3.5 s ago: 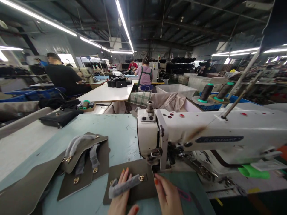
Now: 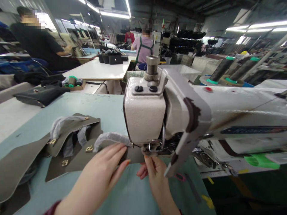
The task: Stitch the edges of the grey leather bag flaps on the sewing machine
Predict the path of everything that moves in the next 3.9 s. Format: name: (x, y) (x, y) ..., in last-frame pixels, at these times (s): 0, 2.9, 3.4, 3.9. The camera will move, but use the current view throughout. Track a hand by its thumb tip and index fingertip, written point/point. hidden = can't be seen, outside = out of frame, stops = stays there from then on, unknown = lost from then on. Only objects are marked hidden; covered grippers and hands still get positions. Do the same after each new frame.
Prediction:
grey leather bag flap with wrapped handle: (110, 153) (117, 170) (117, 174) (134, 188)
right hand: (146, 152)/(142, 170) (138, 153)/(130, 160) (137, 155)/(133, 170) (143, 157)/(149, 171)

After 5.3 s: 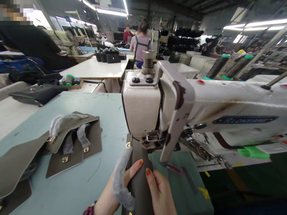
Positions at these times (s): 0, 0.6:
grey leather bag flap with wrapped handle: (139, 176) (137, 169)
right hand: (147, 170)/(148, 187) (146, 152)/(142, 160)

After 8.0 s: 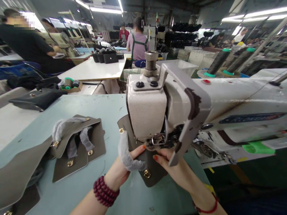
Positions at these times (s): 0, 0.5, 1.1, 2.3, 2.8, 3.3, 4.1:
grey leather bag flap with wrapped handle: (141, 152) (142, 156) (138, 157) (131, 147) (126, 140) (128, 150) (115, 161)
right hand: (154, 155)/(151, 158) (150, 156)/(149, 167) (150, 165)/(147, 181) (149, 151)/(145, 161) (149, 158)/(145, 169) (151, 155)/(149, 165) (147, 151)/(152, 165)

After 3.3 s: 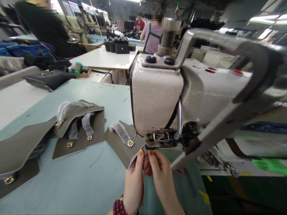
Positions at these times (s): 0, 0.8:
grey leather bag flap with wrapped handle: (126, 142) (112, 150)
left hand: (139, 156)/(142, 154) (134, 160)/(139, 141)

